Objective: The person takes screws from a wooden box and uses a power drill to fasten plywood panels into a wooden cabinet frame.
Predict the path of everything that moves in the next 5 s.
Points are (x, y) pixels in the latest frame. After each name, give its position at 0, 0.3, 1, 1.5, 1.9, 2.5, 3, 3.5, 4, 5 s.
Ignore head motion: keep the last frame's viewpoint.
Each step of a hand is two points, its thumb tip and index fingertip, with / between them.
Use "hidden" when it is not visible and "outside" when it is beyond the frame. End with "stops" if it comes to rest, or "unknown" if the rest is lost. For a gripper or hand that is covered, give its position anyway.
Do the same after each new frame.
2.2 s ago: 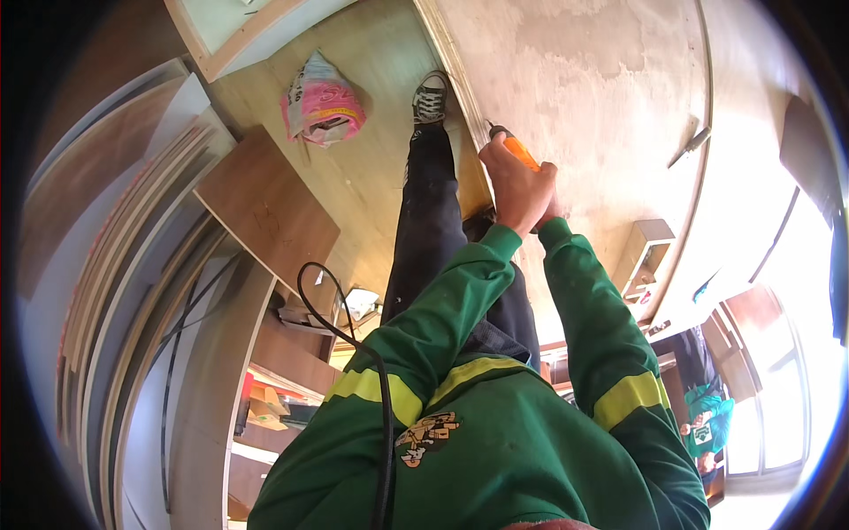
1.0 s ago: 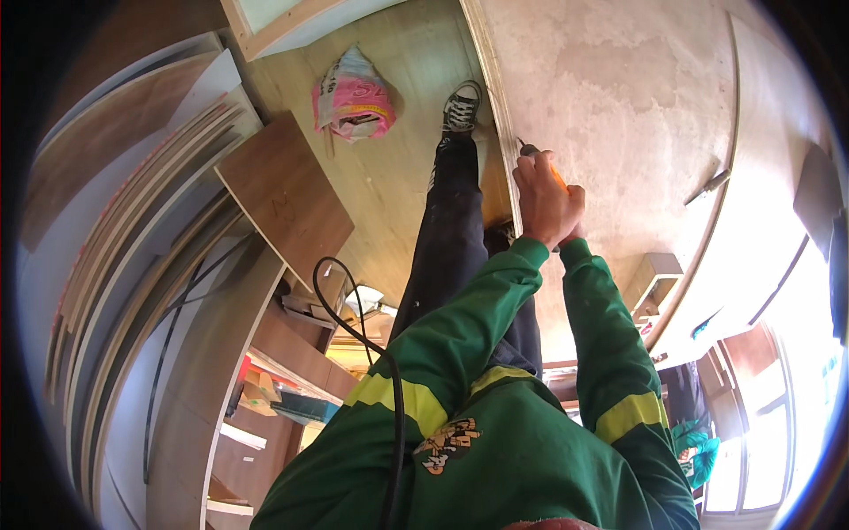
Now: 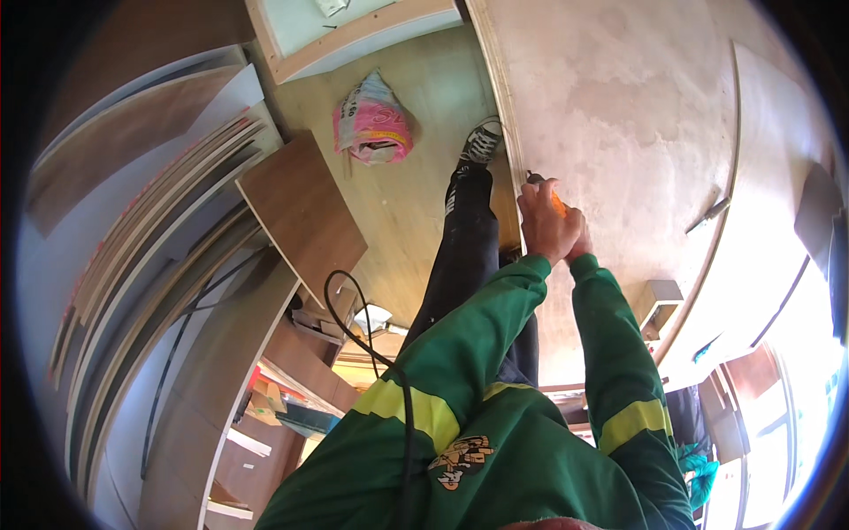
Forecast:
orange cordless drill: (556, 203) (555, 218) (492, 320) (496, 307) (493, 309) (496, 304) (499, 313) (509, 308) (486, 322) (500, 451)
left hand: (569, 208)/(553, 181) (581, 223)/(551, 198) (652, 320)/(654, 318) (627, 329)/(627, 326) (627, 330)/(625, 326) (633, 300)/(634, 294) (468, 140)/(471, 133) (432, 245)/(441, 235) outside (537, 382)/(538, 364)
right hand: (546, 222)/(554, 209) (552, 235)/(563, 224) (495, 330)/(500, 328) (491, 316)/(498, 315) (488, 318)/(495, 317) (493, 315)/(500, 314) (486, 319)/(492, 319) (488, 303)/(492, 301) (472, 323)/(475, 319) (495, 456)/(514, 446)

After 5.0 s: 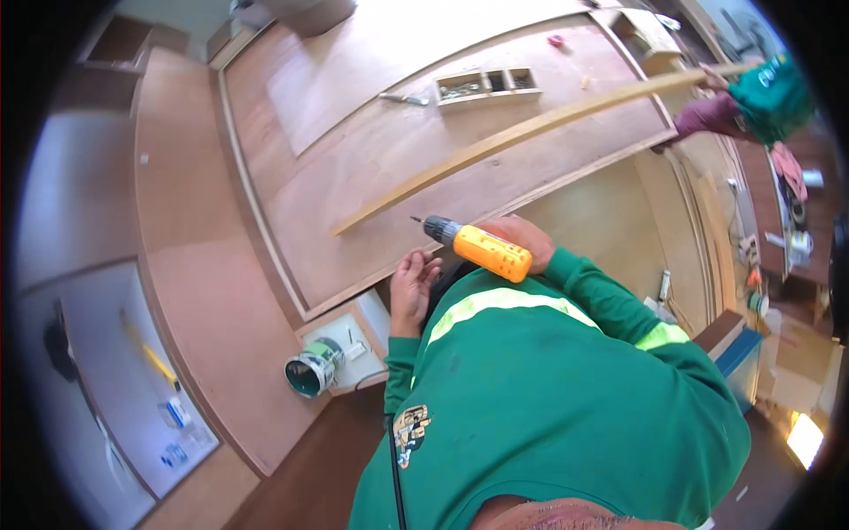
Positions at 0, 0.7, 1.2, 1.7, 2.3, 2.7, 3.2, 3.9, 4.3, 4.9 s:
orange cordless drill: (486, 249) (479, 263) (464, 257) (466, 261) (468, 258) (461, 261) stops
left hand: (416, 254)/(423, 249) (431, 259)/(437, 250) (412, 254)/(419, 244) (422, 249)/(429, 249) (428, 254)/(433, 251) (428, 255)/(435, 250) (425, 254)/(430, 250) (422, 252)/(427, 247) (406, 244)/(412, 240) (391, 242)/(399, 238)
right hand: (488, 253)/(480, 239) (472, 272)/(465, 261) (459, 270)/(448, 252) (463, 271)/(452, 253) (461, 271)/(453, 254) (460, 272)/(450, 256) (460, 276)/(452, 258) stops

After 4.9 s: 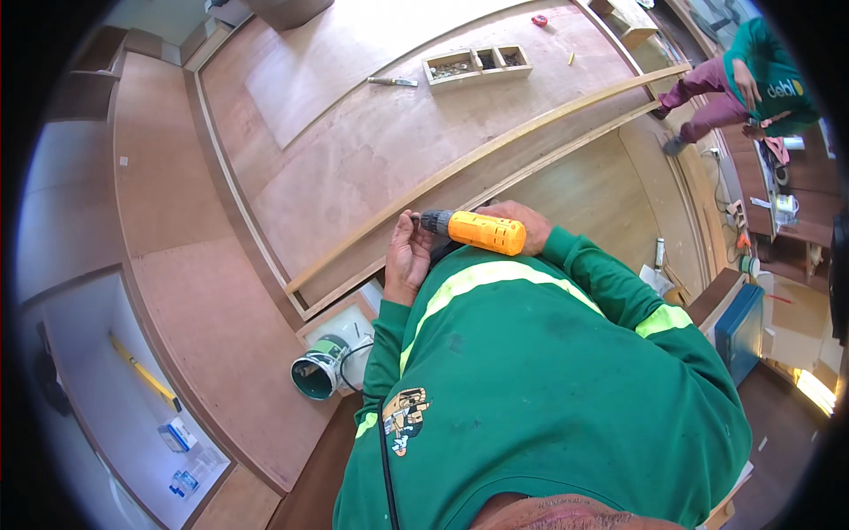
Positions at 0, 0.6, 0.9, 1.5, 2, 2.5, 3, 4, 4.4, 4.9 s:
orange cordless drill: (480, 231) (488, 225) (487, 223) (489, 223) (495, 232) (568, 162) (619, 162) (653, 153) (642, 120) (584, 81)
wooden three-compartment screw box: (476, 65) (476, 65) (476, 65) (476, 65) (476, 65) (476, 65) (476, 65) (474, 84) (492, 193) (521, 259)
left hand: (402, 218)/(409, 213) (408, 216)/(417, 212) (408, 215)/(417, 211) (413, 216)/(418, 209) (420, 215)/(430, 214) (463, 141)/(467, 139) (494, 65)/(498, 71) (480, 96)/(485, 97) (518, 199)/(514, 196) (544, 247)/(541, 244)
right hand: (484, 244)/(471, 228) (484, 241)/(474, 226) (483, 240)/(471, 222) (484, 239)/(473, 222) (491, 249)/(485, 232) (557, 178)/(559, 163) (616, 175)/(614, 165) (644, 169)/(641, 163) (642, 141)/(634, 130) (599, 100)/(584, 96)

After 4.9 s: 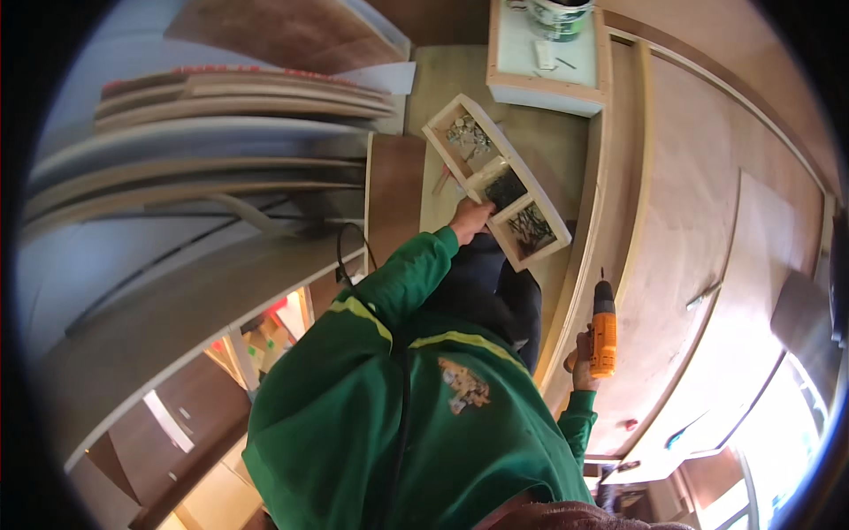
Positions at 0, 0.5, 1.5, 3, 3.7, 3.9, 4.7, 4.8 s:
orange cordless drill: (604, 338) (543, 254) (496, 217) (486, 219) stops
wooden three-compartment screw box: (496, 183) (482, 202) (497, 229) stops
metal chisel: (703, 295) (703, 295) (703, 295) (722, 322) (651, 324) (619, 274) (488, 301) (497, 315)
short yellow pencil: (605, 378) (605, 378) (605, 378) (605, 378) (605, 378) (623, 439) hidden hidden
red tape measure: (630, 425) (630, 425) (630, 425) (630, 425) (630, 425) (633, 428) (646, 439) (644, 431)
left hand: (495, 206)/(497, 207) (475, 221)/(469, 227) (456, 250)/(447, 242) (692, 262)/(703, 245) (648, 325)/(643, 319) (618, 286)/(612, 279) (481, 287)/(476, 291) (482, 303)/(478, 304)
right hand: (583, 336)/(593, 327) (559, 254)/(560, 234) (506, 252)/(505, 232) (704, 322)/(701, 322) (637, 400)/(631, 400) (630, 439)/(619, 439) (646, 430)/(646, 430) (645, 425)/(645, 423)

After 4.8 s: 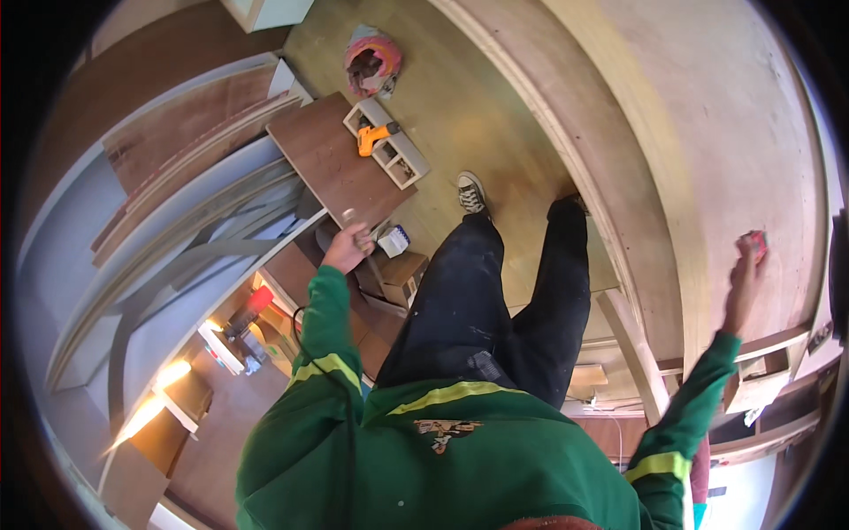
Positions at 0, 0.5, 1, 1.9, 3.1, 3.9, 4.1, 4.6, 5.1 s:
metal chisel: (357, 232) (392, 187) (393, 156) (385, 173) hidden hidden hidden hidden hidden
red tape measure: (756, 246) (455, 251) (443, 242) (389, 152) stops
left hand: (360, 225)/(360, 229) (396, 192)/(390, 189) (410, 164)/(398, 157) (397, 176)/(387, 170) (188, 429)/(187, 436) (151, 441)/(151, 440) (122, 377)/(115, 358) outside outside
right hand: (745, 238)/(747, 232) (451, 259)/(458, 248) (438, 246)/(448, 236) (393, 163)/(402, 160) (487, 329)/(511, 320) (489, 329)/(501, 321) (489, 338)/(500, 330) (496, 321)/(505, 312) (538, 342)/(544, 336)

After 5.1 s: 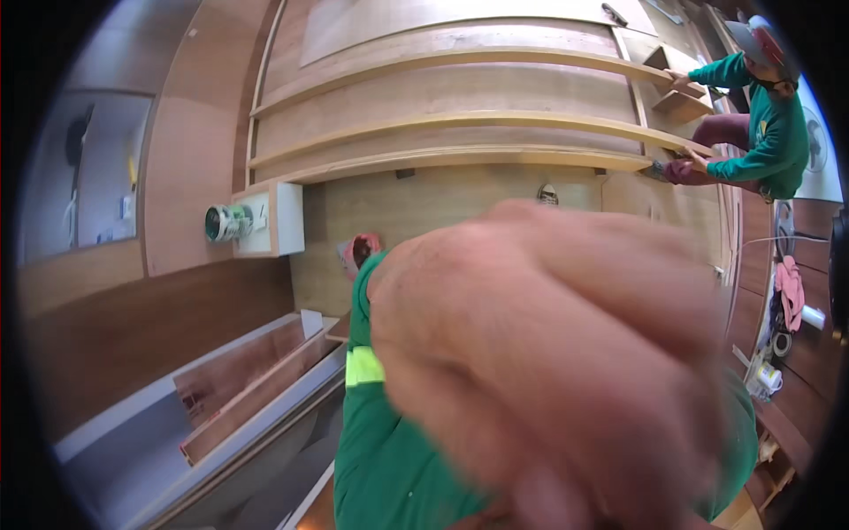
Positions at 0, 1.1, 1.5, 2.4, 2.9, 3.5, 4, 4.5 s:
small wooden hand plane: (614, 15) (605, 16) (603, 17) (482, 183) (442, 335) (472, 324) (479, 322) (470, 314)
left hand: (561, 444)/(642, 416) (540, 75)/(517, 56) unknown
right hand: (591, 248)/(592, 248) (623, 30)/(634, 25) (612, 46)/(617, 50) (510, 247)/(513, 222) (485, 282)/(468, 259) (492, 271)/(473, 249) (493, 255)/(464, 251) (483, 254)/(457, 252)

